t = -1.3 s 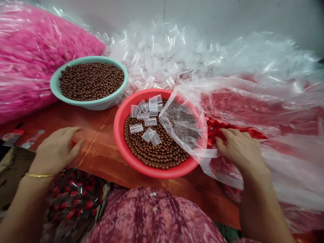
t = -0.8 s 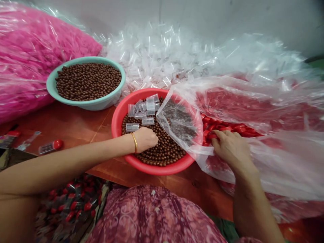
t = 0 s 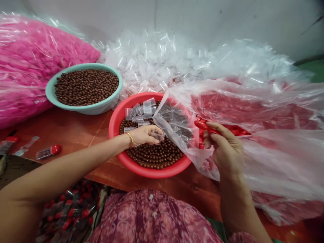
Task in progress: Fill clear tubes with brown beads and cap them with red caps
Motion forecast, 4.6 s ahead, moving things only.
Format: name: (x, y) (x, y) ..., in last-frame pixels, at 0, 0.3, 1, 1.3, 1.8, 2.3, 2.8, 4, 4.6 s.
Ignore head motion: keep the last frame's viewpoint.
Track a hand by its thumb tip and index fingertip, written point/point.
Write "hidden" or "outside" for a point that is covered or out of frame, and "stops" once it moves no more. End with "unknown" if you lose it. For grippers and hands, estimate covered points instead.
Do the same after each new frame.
clear plastic tube: (157, 135) (159, 130) (159, 132) (159, 132) (159, 128) (158, 127) (156, 126) (156, 135) (154, 136)
red cap: (201, 140) (171, 135) (182, 133) (181, 132) (175, 128) (168, 124) hidden hidden (158, 134)
red cap: (201, 125) (163, 123) (182, 120) (180, 119) (164, 114) (168, 108) (170, 111) (159, 122) (156, 122)
left hand: (160, 144)/(163, 137) (161, 139)/(166, 131) (162, 150)/(164, 147) (161, 141)/(163, 133) (165, 135)/(165, 127) (165, 135)/(162, 131) (163, 132)/(162, 131) (164, 141)/(164, 132) (160, 140)/(160, 134)
right hand: (209, 133)/(206, 124) (174, 128)/(164, 125) (183, 125)/(180, 125) (182, 126)/(175, 124) (165, 121)/(162, 118) (168, 117)/(165, 117) (169, 119)/(166, 120) (161, 132)/(153, 123) (155, 142)/(154, 119)

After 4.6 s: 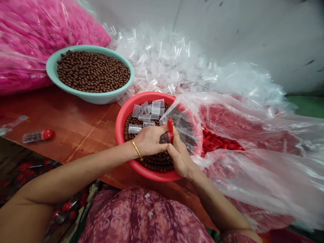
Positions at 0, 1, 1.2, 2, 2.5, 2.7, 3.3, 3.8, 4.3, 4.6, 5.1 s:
clear plastic tube: (165, 138) (166, 129) (160, 121) hidden hidden hidden hidden (46, 141) stops
red cap: (171, 137) (170, 124) (166, 118) (58, 137) stops
clear plastic tube: hidden hidden hidden (143, 140) (153, 145) (152, 146) (168, 140) (167, 133) (169, 128) (167, 129) (169, 133)
red cap: (170, 125) hidden hidden (188, 128) (171, 129) (167, 135) (177, 129) (176, 127) (182, 125) (185, 127) (176, 129)
left hand: (169, 143)/(168, 136) (175, 130)/(174, 112) (169, 124)/(172, 108) (145, 135)/(148, 140) (150, 147)/(156, 143) (150, 151)/(154, 144) (164, 144)/(164, 141) (169, 140)/(168, 131) (173, 131)/(171, 129) (170, 135)/(169, 132) (171, 140)/(171, 136)
right hand: (168, 145)/(167, 121) (156, 138)/(169, 115) (164, 139)/(185, 111) (179, 132)/(177, 123) (169, 133)/(168, 131) (167, 138)/(167, 136) (175, 131)/(174, 127) (175, 131)/(170, 126) (179, 129)/(176, 123) (185, 127)/(179, 124) (178, 134)/(172, 123)

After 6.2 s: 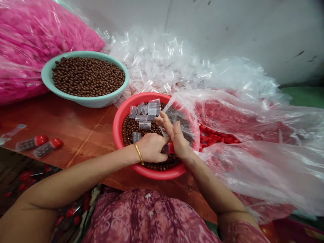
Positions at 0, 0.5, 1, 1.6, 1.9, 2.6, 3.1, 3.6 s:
clear plastic tube: (137, 137) (137, 137) (137, 137) (146, 137) (147, 138) (161, 134) stops
red cap: hidden hidden (217, 127) (174, 127) (175, 127) (181, 124) (167, 129) (165, 131)
right hand: (176, 120)/(158, 111) (204, 129)/(197, 126) (213, 133)/(208, 131) (177, 135)/(174, 139) (177, 135)/(174, 139) (180, 131)/(174, 129) (173, 135)/(166, 124) (167, 140)/(164, 124)

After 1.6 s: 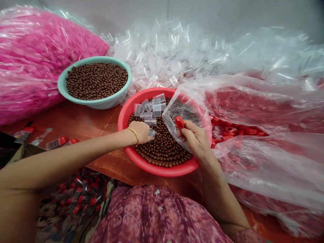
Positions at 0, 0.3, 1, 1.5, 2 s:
clear plastic tube: (151, 134) (153, 135) (165, 130) (164, 128) (162, 130)
red cap: (179, 122) (180, 122) (186, 118) (170, 124) (168, 127)
left hand: (154, 137)/(144, 134) (151, 138)/(148, 135) (165, 138)/(169, 132) (168, 135)/(171, 131) (165, 136)/(163, 133)
right hand: (182, 130)/(179, 135) (183, 130)/(180, 135) (186, 126)/(179, 124) (176, 131)/(169, 119) (171, 136)/(166, 120)

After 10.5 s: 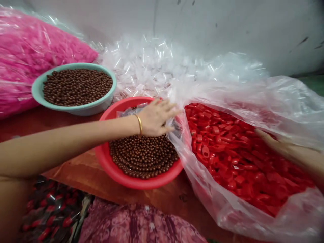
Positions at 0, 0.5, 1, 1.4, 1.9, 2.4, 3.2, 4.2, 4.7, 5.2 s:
clear plastic tube: hidden (132, 131) (136, 131) (139, 130) (144, 130) (151, 130) (148, 138) (144, 138) (142, 140) (141, 143)
red cap: hidden hidden hidden hidden hidden (184, 128) (154, 130) (146, 135) (142, 138) (136, 142)
left hand: (172, 126)/(179, 111) (169, 162)/(173, 148) (132, 134)/(133, 133) (133, 130)/(134, 129) (138, 141)/(139, 144) (149, 137)/(154, 130) (146, 145)/(151, 139) (150, 145)/(147, 142) (147, 150)/(142, 145) (142, 149)/(139, 149)

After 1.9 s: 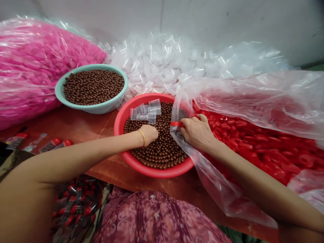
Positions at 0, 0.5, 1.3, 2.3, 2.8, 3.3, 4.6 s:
clear plastic tube: (157, 125) (164, 125) (163, 132) (160, 131) (158, 133) (156, 137) (72, 142)
red cap: hidden (201, 120) (170, 123) (164, 127) (160, 130) (155, 134) (78, 139)
red cap: (176, 124) (179, 129) (179, 129) (179, 129) (179, 129) (179, 129) (175, 135)
left hand: (152, 135)/(152, 138) (164, 130)/(168, 124) (163, 137)/(167, 132) (168, 137)/(164, 134) (165, 142)/(159, 138) (158, 142)/(155, 142) (82, 138)/(78, 140)
right hand: (181, 127)/(182, 127) (200, 128)/(195, 127) (171, 128)/(168, 127) (171, 134)/(165, 122) (167, 141)/(159, 127) (163, 144)/(152, 135) (180, 133)/(176, 132)

